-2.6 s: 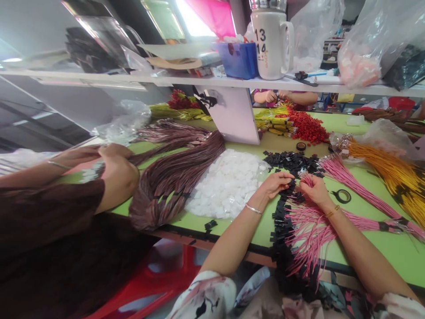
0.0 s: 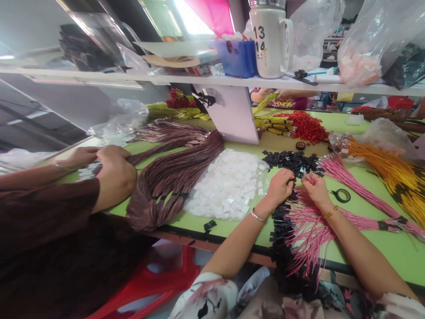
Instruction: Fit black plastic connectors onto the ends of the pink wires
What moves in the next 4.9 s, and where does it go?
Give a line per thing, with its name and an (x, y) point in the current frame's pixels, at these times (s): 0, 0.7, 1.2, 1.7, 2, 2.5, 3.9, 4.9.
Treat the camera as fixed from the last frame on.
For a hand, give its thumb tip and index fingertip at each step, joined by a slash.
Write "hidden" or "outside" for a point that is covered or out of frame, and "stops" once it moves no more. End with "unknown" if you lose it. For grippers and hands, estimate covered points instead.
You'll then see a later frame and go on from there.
black plastic connector: (293, 182) (301, 185) hidden hidden hidden hidden hidden hidden
black plastic connector: hidden hidden (282, 168) (292, 175) (293, 179) (294, 181) hidden hidden
black plastic connector: hidden hidden hidden hidden hidden hidden (285, 173) (295, 181)
left hand: (197, 183)/(200, 184) (204, 193)/(206, 193) (188, 172)/(189, 171) (195, 174)/(195, 172) (198, 179)/(197, 175) (199, 180)/(198, 177) (192, 178)/(193, 175) (199, 179)/(198, 176)

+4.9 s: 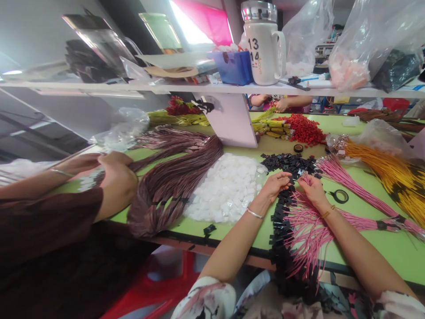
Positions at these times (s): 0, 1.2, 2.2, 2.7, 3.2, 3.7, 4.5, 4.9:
black plastic connector: hidden hidden (279, 174) (287, 179) (288, 180) (287, 181) stops
left hand: (198, 181)/(197, 178) (198, 187)/(199, 185) (189, 177)/(192, 178) (197, 183)/(196, 181) (197, 184)/(198, 181) (196, 183)/(197, 182) (197, 187)/(196, 189) (198, 191)/(196, 192)
right hand: (204, 181)/(209, 188) (203, 186)/(208, 191) (203, 183)/(207, 187) (201, 187)/(206, 191) (202, 186)/(208, 190) (203, 186)/(207, 190) (203, 192)/(206, 195) (202, 188)/(208, 193)

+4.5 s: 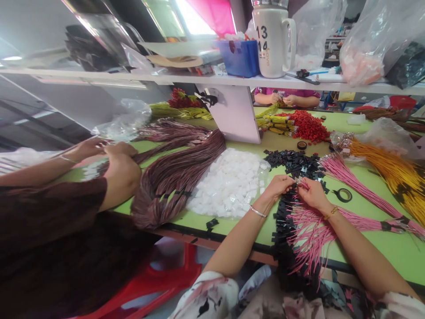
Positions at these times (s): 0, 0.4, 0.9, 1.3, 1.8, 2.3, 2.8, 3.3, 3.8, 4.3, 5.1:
black plastic connector: hidden hidden (289, 172) (286, 175) (301, 179) (301, 179) (303, 182) (300, 187) hidden hidden hidden
left hand: (200, 184)/(199, 186) (201, 188)/(199, 189) (194, 176)/(196, 169) (193, 177)/(194, 175) (204, 181)/(205, 174) (203, 182)/(203, 172) (205, 185)/(208, 178) (204, 191)/(210, 185) (198, 178)/(198, 173) (197, 175)/(200, 172) (203, 177)/(206, 178)
right hand: (206, 189)/(209, 192) (205, 186)/(211, 191) (207, 181)/(212, 184) (206, 182)/(211, 186) (210, 178)/(214, 185) (210, 179)/(213, 186) (209, 182)/(213, 187) (208, 181)/(212, 187) (211, 178)/(214, 180) (209, 179)/(212, 182) (209, 182)/(210, 186)

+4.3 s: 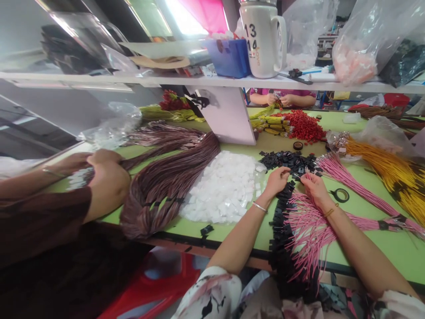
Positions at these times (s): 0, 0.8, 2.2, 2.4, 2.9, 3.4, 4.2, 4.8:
bunch of pink wires: (315, 223) (316, 224) (319, 228) (319, 227) (318, 227) (318, 227) (320, 230) (324, 232)
black plastic connector: hidden hidden (298, 178) (299, 179) (300, 181) (302, 182) (308, 185) hidden
left hand: (194, 176)/(197, 173) (200, 179)/(203, 179) (199, 181)/(201, 178) (200, 178)/(201, 174) (202, 179)/(202, 176) (202, 180)/(205, 178) (206, 189)/(209, 186) (202, 180)/(204, 175)
right hand: (206, 180)/(209, 183) (206, 184)/(207, 188) (208, 178)/(211, 182) (207, 178)/(210, 183) (208, 181)/(211, 187) (207, 181)/(210, 187) (214, 176)/(219, 180) (208, 179)/(210, 183)

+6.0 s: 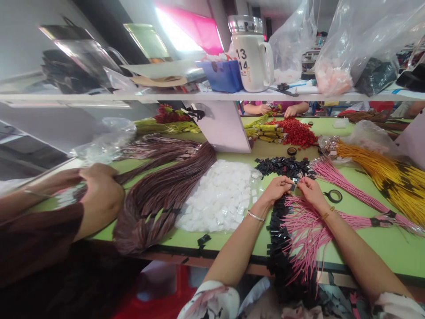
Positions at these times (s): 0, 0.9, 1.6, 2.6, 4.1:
right hand: (204, 184)/(206, 189) (205, 181)/(210, 186) (204, 184)/(208, 189) (203, 186)/(208, 192) (211, 181)/(216, 187)

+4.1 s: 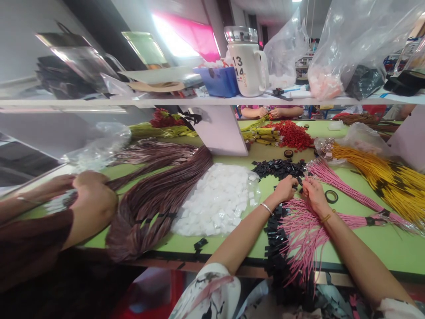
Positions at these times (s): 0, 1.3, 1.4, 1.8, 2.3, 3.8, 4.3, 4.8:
black plastic connector: (295, 184) (287, 186) (285, 189) hidden hidden hidden hidden hidden
black plastic connector: hidden hidden hidden (282, 179) (282, 178) (284, 181) (286, 185) (287, 189)
left hand: (200, 190)/(203, 188) (198, 192)/(197, 189) (194, 195)/(195, 192) (192, 186)/(190, 185) (191, 187)/(193, 182) (195, 187)/(195, 181) (198, 190)/(197, 186) (196, 194)/(199, 194)
right hand: (207, 182)/(212, 188) (201, 189)/(206, 195) (203, 187)/(206, 193) (205, 184)/(209, 187) (203, 184)/(208, 187) (204, 186)/(207, 191) (202, 189)/(205, 193) (215, 177)/(213, 182)

